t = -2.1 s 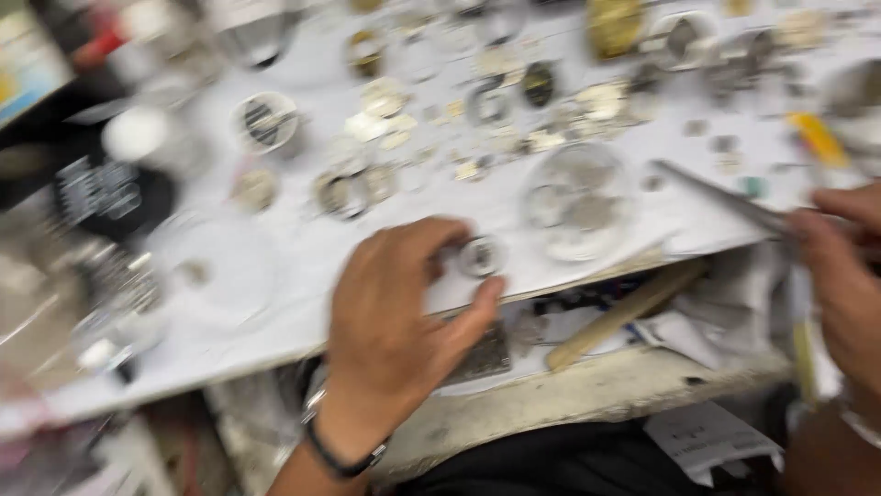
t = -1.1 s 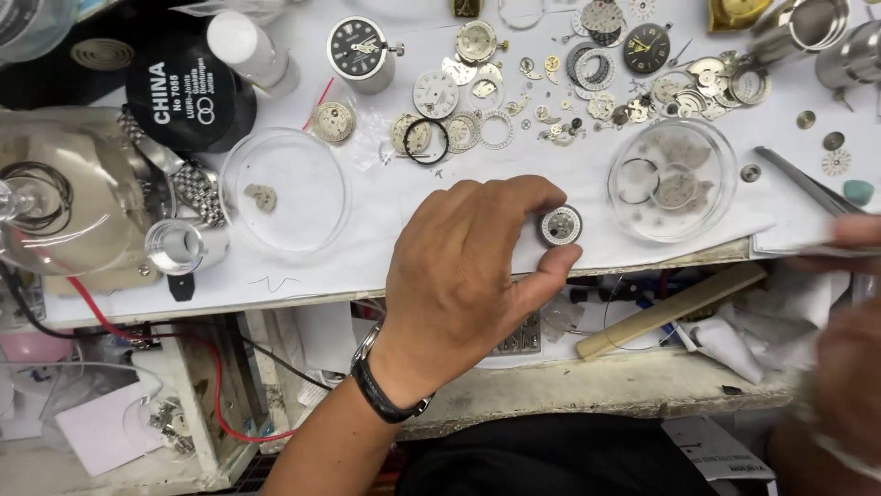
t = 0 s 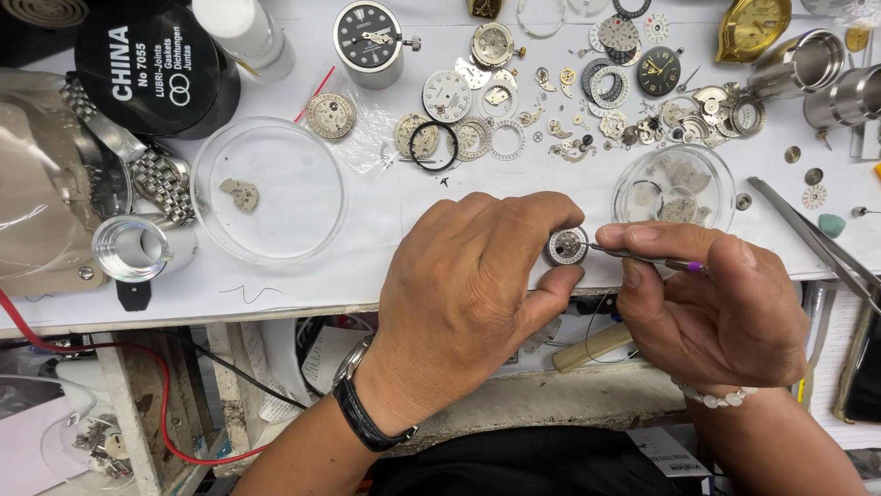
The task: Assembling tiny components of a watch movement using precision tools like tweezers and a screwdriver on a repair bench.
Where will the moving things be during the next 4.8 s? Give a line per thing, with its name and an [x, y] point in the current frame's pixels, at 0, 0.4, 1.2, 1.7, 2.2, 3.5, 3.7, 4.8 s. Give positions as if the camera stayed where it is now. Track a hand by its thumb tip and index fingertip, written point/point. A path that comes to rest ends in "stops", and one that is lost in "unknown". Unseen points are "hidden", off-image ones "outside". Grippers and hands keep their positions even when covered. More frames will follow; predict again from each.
small screwdriver with purple band: [658, 259] [656, 259] [671, 252] [643, 253] [643, 256] [698, 290] [681, 278] [649, 260]
left hand: [567, 251]/[563, 223] [562, 249]/[559, 225] [565, 252]/[560, 228] [565, 254]/[559, 230] [566, 256]/[557, 232] [570, 259]/[559, 229] [603, 270]/[565, 221] [549, 258]/[551, 232]
right hand: [636, 257]/[736, 250] [635, 254]/[723, 245] [646, 256]/[784, 242] [626, 252]/[714, 239] [623, 255]/[704, 253] [694, 278]/[821, 309] [676, 274]/[729, 280] [629, 259]/[747, 251]

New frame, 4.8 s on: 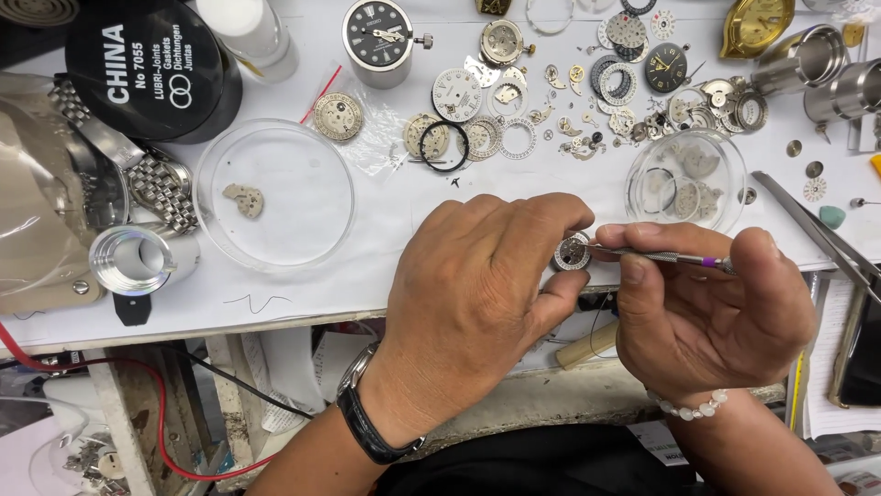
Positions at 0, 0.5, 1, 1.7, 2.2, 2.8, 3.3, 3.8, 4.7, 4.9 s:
small screwdriver with purple band: [663, 256] [663, 253] [662, 256] [662, 260] [656, 258] [682, 271] [668, 267] [659, 264] [641, 265] [645, 255]
left hand: [561, 256]/[567, 230] [563, 259]/[564, 238] [572, 258]/[559, 245] [578, 267]/[561, 241] [572, 265]/[556, 246] [578, 261]/[576, 220] [579, 265]/[576, 220] [572, 262]/[571, 222] [576, 262]/[581, 225] [575, 260]/[581, 226]
right hand: [639, 255]/[769, 245] [635, 252]/[764, 239] [639, 253]/[767, 249] [637, 254]/[759, 255] [633, 251]/[744, 254] [664, 270]/[808, 284] [645, 266]/[771, 270] [638, 266]/[753, 267] [633, 271]/[691, 250] [660, 248]/[701, 225]

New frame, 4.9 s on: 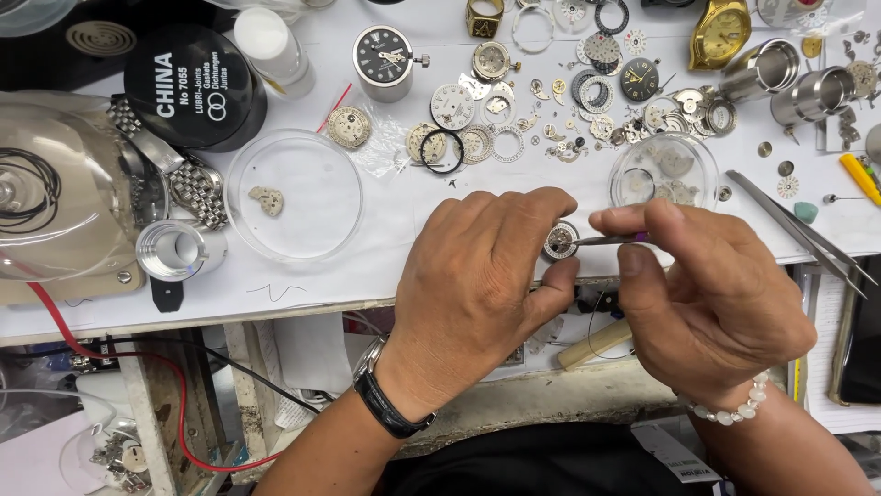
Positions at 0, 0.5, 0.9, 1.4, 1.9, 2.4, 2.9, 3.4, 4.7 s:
right hand: [633, 233]/[661, 208] [619, 237]/[661, 220] [636, 237]/[684, 203] [629, 222]/[671, 197] [607, 227]/[652, 212] [603, 239]/[653, 216] [617, 225]/[640, 198] [603, 232]/[643, 213] [608, 235]/[646, 218]

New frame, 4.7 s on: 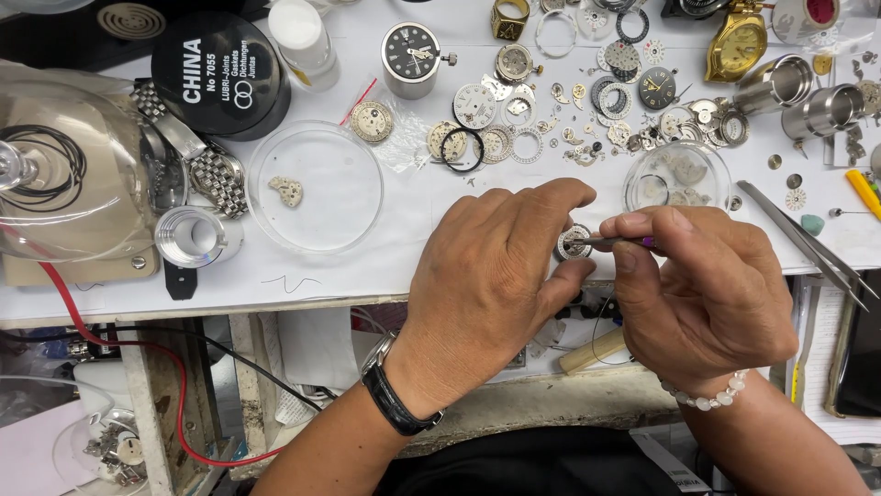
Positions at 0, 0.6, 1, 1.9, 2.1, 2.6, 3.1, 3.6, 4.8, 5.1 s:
small screwdriver with purple band: [629, 241] [612, 242] [604, 249] [722, 225] outside [692, 236] [633, 245] [662, 229] [636, 236] [637, 233]
watch movement in round dark holder: [574, 242] [575, 242] [583, 239] [609, 237] [605, 235] [600, 234] [591, 231] stops
left hand: [571, 259]/[577, 203] [571, 250]/[578, 211] [594, 249]/[575, 222] [616, 255]/[596, 216] [604, 255]/[596, 210] [611, 254]/[592, 203] [591, 245]/[590, 202] stops
right hand: [629, 237]/[672, 220] [615, 238]/[654, 229] [597, 257]/[639, 234] [745, 216]/[758, 207] outside [717, 224]/[798, 206] [645, 238]/[693, 221] [681, 219]/[737, 205] [647, 227]/[691, 208] [654, 228]/[694, 203]

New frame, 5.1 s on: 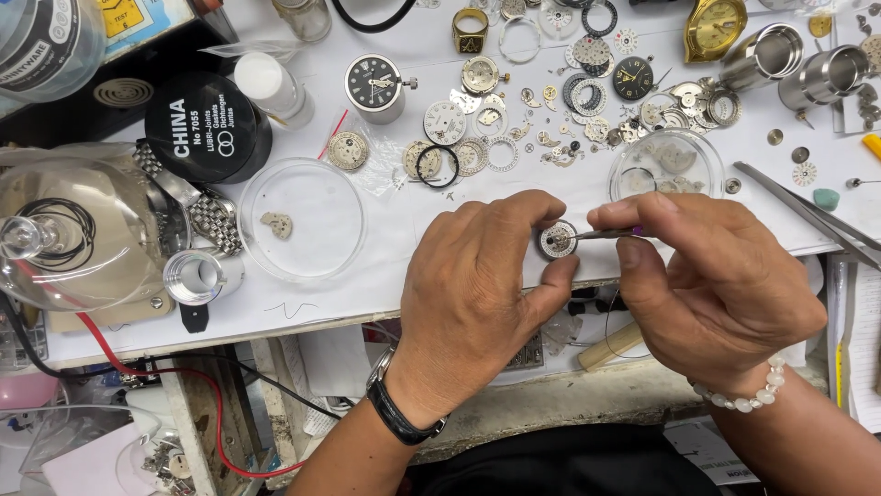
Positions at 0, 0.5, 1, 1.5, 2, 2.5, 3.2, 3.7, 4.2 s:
small screwdriver with purple band: [617, 233] [619, 233] [736, 213] outside outside outside stops
steel tweezers: [815, 214] [815, 214] [815, 214] [815, 214] [815, 214] [815, 214] outside [831, 348] [822, 346]
watch movement in round dark holder: [557, 240] [556, 240] [559, 239] [578, 238] [590, 239] [580, 238] [592, 239] [601, 241] [605, 241]
left hand: [560, 249]/[552, 213] [559, 252]/[551, 215] [560, 246]/[551, 210] [587, 259]/[566, 204] [587, 258]/[578, 199] [579, 259]/[566, 199] [595, 260]/[580, 197] [599, 256]/[595, 207] [600, 255]/[597, 205]
right hand: [625, 230]/[655, 204] [613, 228]/[656, 208] [740, 206]/[860, 169] [868, 190]/[880, 173] outside [840, 266]/[869, 210] outside [723, 304]/[740, 278] [717, 303]/[740, 278]

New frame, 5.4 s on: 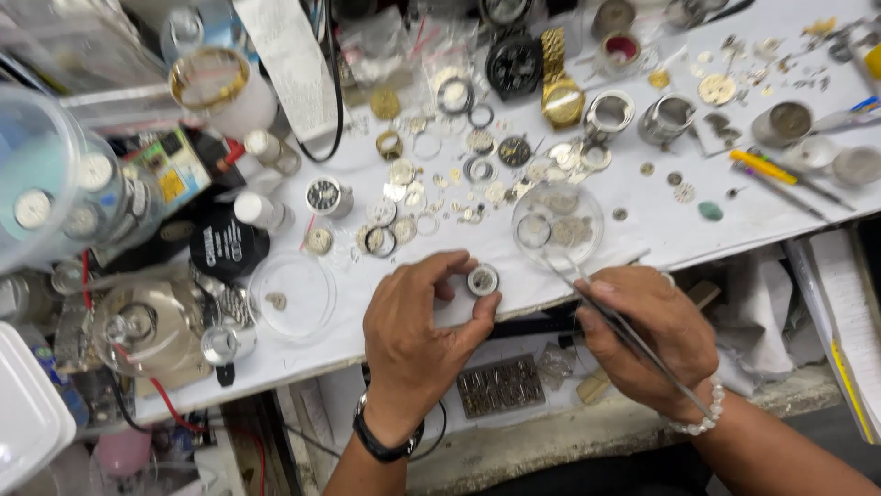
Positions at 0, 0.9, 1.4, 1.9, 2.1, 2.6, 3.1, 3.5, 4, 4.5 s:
steel tweezers: [632, 342] [584, 341] [592, 347] [581, 351] [581, 352] [590, 348] [580, 349] [575, 350] [583, 349] [582, 339]
left hand: [493, 287]/[462, 256] [488, 286]/[451, 252] [481, 288]/[449, 245] [482, 288]/[450, 245] [482, 288]/[450, 245] [483, 289]/[450, 246] [484, 287]/[450, 246] [486, 287]/[448, 245] [486, 290]/[451, 244] [490, 285]/[446, 233]
right hand: [582, 309]/[601, 288] [544, 319]/[549, 309] [547, 323]/[556, 313] [547, 326]/[536, 323] [547, 328]/[536, 325] [554, 322]/[548, 318] [545, 323]/[536, 318] [545, 320]/[530, 319] [549, 324]/[543, 320] [532, 312]/[537, 302]

